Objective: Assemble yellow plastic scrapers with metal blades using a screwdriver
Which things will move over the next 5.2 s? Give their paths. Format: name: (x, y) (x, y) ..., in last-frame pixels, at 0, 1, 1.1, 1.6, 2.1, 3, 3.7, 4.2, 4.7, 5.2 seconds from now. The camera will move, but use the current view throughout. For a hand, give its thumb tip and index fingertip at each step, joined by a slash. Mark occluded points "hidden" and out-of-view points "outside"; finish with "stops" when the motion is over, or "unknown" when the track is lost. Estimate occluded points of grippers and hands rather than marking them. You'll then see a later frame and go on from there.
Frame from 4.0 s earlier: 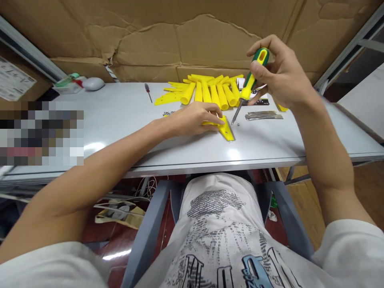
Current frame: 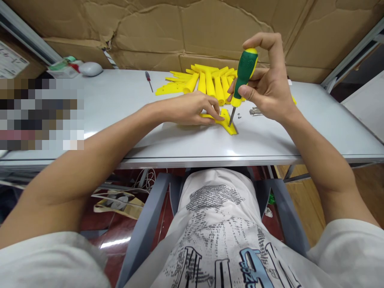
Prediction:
green and yellow screwdriver: (241, 83) (240, 85) (239, 86) (237, 87) (238, 85) (254, 68) (237, 90) (230, 90) (227, 90) (235, 84)
yellow plastic scraper with metal blade: (213, 118) (213, 118) (214, 118) (214, 118) (209, 128) (214, 117) (211, 115) (211, 114) (211, 114) (213, 119)
left hand: (216, 124)/(223, 127) (215, 121)/(223, 126) (215, 121)/(223, 126) (215, 121)/(223, 126) (220, 124)/(221, 127) (215, 122)/(219, 117) (214, 119)/(220, 120) unknown
right hand: (224, 97)/(239, 52) (237, 97)/(243, 51) (241, 99)/(241, 53) (236, 110)/(234, 52) (224, 95)/(236, 52) (236, 85)/(258, 23) (236, 107)/(237, 56) (234, 110)/(225, 46) (229, 107)/(219, 50) (215, 96)/(227, 46)

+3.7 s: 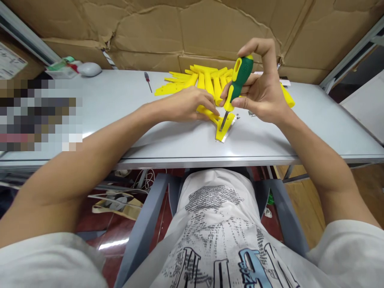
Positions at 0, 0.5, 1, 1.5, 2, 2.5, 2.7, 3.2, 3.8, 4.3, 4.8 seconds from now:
green and yellow screwdriver: (235, 90) hidden hidden hidden (236, 83) (260, 74) (255, 105) (251, 123) stops
yellow plastic scraper with metal blade: (210, 115) (210, 115) (210, 115) (212, 119) (217, 119) (216, 119) (217, 121) (205, 101) (203, 105) (204, 103) (206, 102)
small metal screw: (237, 115) (237, 115) (237, 115) (237, 115) (237, 115) (237, 115) (237, 115) (237, 115) (237, 110) (235, 106) hidden
right hand: (234, 107)/(235, 57) (232, 110)/(224, 47) (228, 107)/(218, 51) (213, 97)/(226, 47) (215, 90)/(228, 43) (230, 90)/(234, 60) (231, 109)/(236, 87) (239, 115)/(242, 106) (239, 108)/(240, 109) (240, 106)/(234, 111) (215, 109)/(224, 109)

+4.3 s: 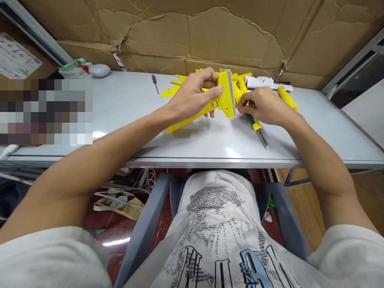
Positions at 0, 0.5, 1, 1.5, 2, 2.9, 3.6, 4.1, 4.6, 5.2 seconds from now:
yellow plastic scraper with metal blade: (210, 106) (213, 105) (215, 103) (214, 102) (214, 101) (210, 99) (215, 100) (217, 102) (215, 101) (209, 110)
small metal screw: (239, 110) hidden hidden hidden hidden (236, 101) hidden hidden (228, 103) hidden
left hand: (236, 85)/(224, 92) (241, 90)/(221, 88) (238, 103)/(219, 88) (238, 105)/(227, 95) (233, 99)/(224, 92) (237, 94)/(228, 90) (244, 99)/(230, 93) (249, 99)/(232, 98) (243, 93)/(230, 91) (222, 109)/(223, 105)
right hand: (243, 110)/(238, 114) (220, 112)/(228, 112) (216, 97)/(234, 107) (217, 95)/(236, 102) (216, 105)/(237, 115) (232, 108)/(236, 99) (218, 101)/(237, 103) (216, 105)/(237, 107) (223, 95)/(236, 105) (240, 118)/(238, 116)

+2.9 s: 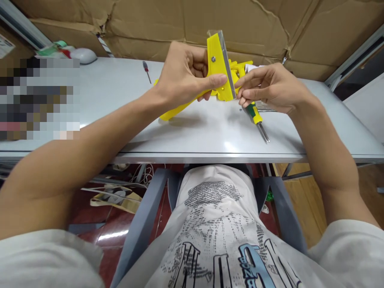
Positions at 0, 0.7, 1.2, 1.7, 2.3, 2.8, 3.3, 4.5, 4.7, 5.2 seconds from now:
yellow plastic scraper with metal blade: (207, 88) (213, 89) (215, 90) (212, 89) (206, 100) (204, 105) (204, 105) (205, 101) (205, 101) (208, 92)
small metal screw: (236, 90) hidden hidden (227, 91) hidden hidden hidden hidden hidden hidden
small metal nut: (241, 111) (241, 111) (241, 111) (241, 111) (241, 111) (238, 110) (225, 105) (222, 96) (221, 96) hidden
left hand: (238, 81)/(227, 77) (246, 86)/(229, 81) (251, 86)/(231, 86) (244, 81)/(230, 78) (221, 99)/(221, 95) (219, 105)/(219, 103) (217, 103)/(216, 102) (223, 101)/(217, 94) (224, 100)/(216, 93) (231, 98)/(222, 88)
right hand: (232, 99)/(236, 89) (216, 89)/(237, 93) (213, 94)/(237, 97) (221, 81)/(236, 95) (239, 110)/(237, 108) (242, 109)/(240, 112) (224, 108)/(226, 107) (228, 100)/(225, 103) (228, 100)/(225, 103) (213, 95)/(227, 86)

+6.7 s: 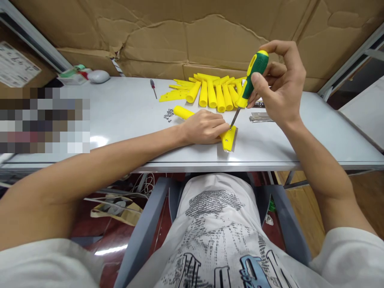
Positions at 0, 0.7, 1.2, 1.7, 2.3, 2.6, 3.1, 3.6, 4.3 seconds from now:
right hand: (237, 72)/(254, 55) (244, 73)/(261, 50) (241, 78)/(256, 46) (251, 76)/(260, 50) (254, 72)/(256, 62) (273, 70)/(274, 55) (280, 60)/(261, 54) (261, 63)/(244, 50) (271, 63)/(261, 55)

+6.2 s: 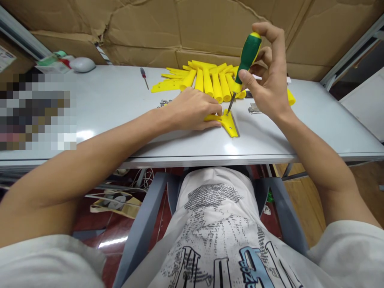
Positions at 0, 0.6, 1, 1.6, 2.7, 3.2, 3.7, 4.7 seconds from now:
green and yellow screwdriver: (243, 72) (239, 73) (236, 76) (238, 75) (239, 75) (237, 77) (237, 78) (247, 67)
left hand: (220, 122)/(217, 118) (218, 122)/(217, 119) (218, 121)/(218, 118) (219, 126)/(218, 126) (206, 119)/(212, 121) (208, 119)/(212, 121) (210, 123)/(213, 124) (217, 124)/(213, 124)
right hand: (238, 80)/(251, 32) (224, 80)/(238, 35) (232, 91)/(235, 38) (223, 82)/(234, 38) (236, 91)/(240, 34) (234, 90)/(239, 38) (231, 91)/(236, 41) (253, 75)/(247, 15)

